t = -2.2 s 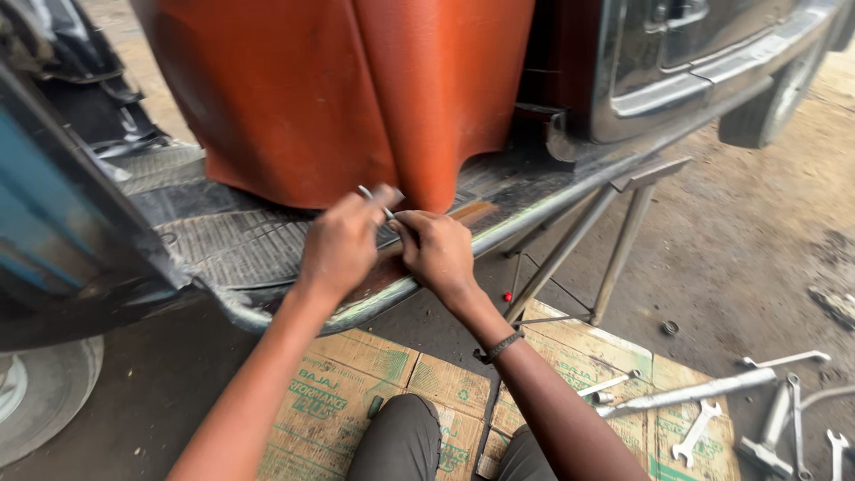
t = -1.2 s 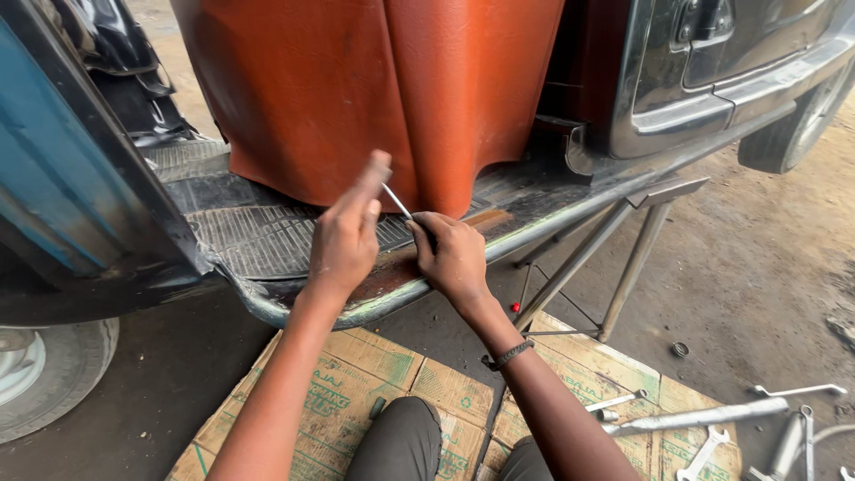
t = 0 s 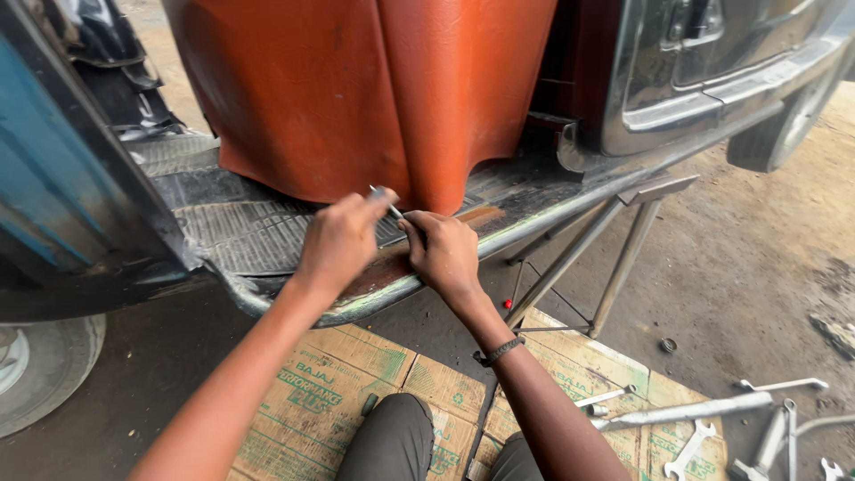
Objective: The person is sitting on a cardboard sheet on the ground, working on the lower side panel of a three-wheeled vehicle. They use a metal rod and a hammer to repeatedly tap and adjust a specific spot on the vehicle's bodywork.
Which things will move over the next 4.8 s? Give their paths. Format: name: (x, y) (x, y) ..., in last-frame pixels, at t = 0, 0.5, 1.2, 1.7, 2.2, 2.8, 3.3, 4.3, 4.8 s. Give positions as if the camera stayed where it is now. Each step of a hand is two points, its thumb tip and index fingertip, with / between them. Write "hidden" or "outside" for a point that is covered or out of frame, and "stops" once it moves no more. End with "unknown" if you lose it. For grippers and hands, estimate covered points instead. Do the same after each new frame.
thin silver metal rod: (394, 210) (395, 209) (398, 208) (397, 206) (398, 207) (396, 204) (395, 202) (401, 192) (395, 203)
flat grey metal file: (379, 202) (379, 206) (368, 193) (382, 207) (369, 199) (376, 200) (364, 193) (335, 189) (374, 185)
left hand: (376, 206)/(389, 190) (377, 206)/(389, 191) (371, 208)/(389, 191) (378, 209)/(392, 193) (371, 205)/(382, 188) (375, 202)/(386, 188) (368, 214)/(386, 198) (332, 186)/(337, 170) (369, 199)/(384, 172)

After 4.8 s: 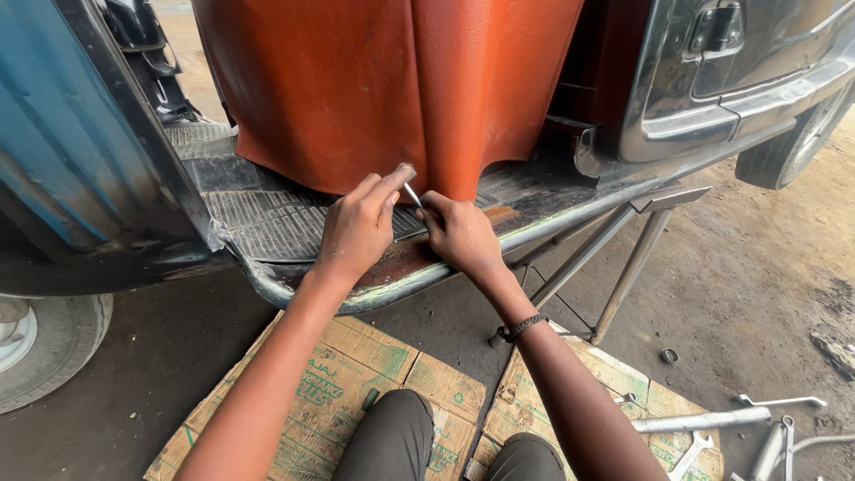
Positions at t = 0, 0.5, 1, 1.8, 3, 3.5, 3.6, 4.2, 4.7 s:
flat grey metal file: (398, 179) (412, 201) (413, 200) (411, 198) (416, 203) (402, 186) (409, 196) (395, 182) (412, 197)
left hand: (393, 192)/(409, 166) (407, 211)/(421, 191) (398, 203)/(418, 188) (397, 202)/(416, 190) (403, 208)/(422, 193) (400, 202)/(415, 184) (407, 209)/(423, 192) (397, 203)/(418, 186) (403, 205)/(421, 188)

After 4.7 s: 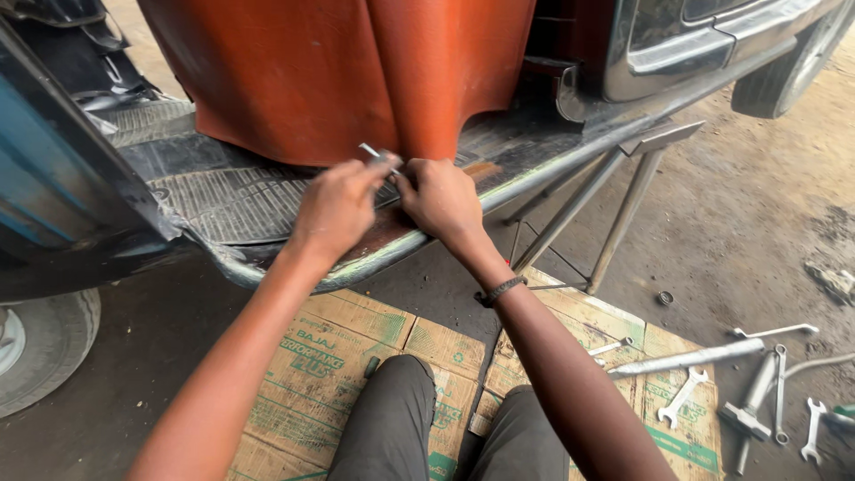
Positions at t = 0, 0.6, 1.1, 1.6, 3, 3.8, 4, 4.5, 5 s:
flat grey metal file: (382, 164) (359, 147) (368, 156) (361, 150) (374, 153) (362, 142) (384, 146) (396, 154) (381, 147)
left hand: (373, 173)/(391, 153) (366, 170)/(389, 154) (372, 172)/(393, 158) (361, 166)/(378, 148) (370, 160)/(379, 141) (364, 150)/(367, 132) (374, 151)/(378, 128) (385, 165)/(389, 140) (382, 162)/(393, 138)
right hand: (399, 179)/(411, 183) (401, 180)/(413, 184) (400, 180)/(413, 184) (400, 167)/(410, 178) (406, 164)/(414, 168) (410, 163)/(415, 167) (407, 162)/(412, 164) (400, 176)/(416, 176) (404, 175)/(418, 176)

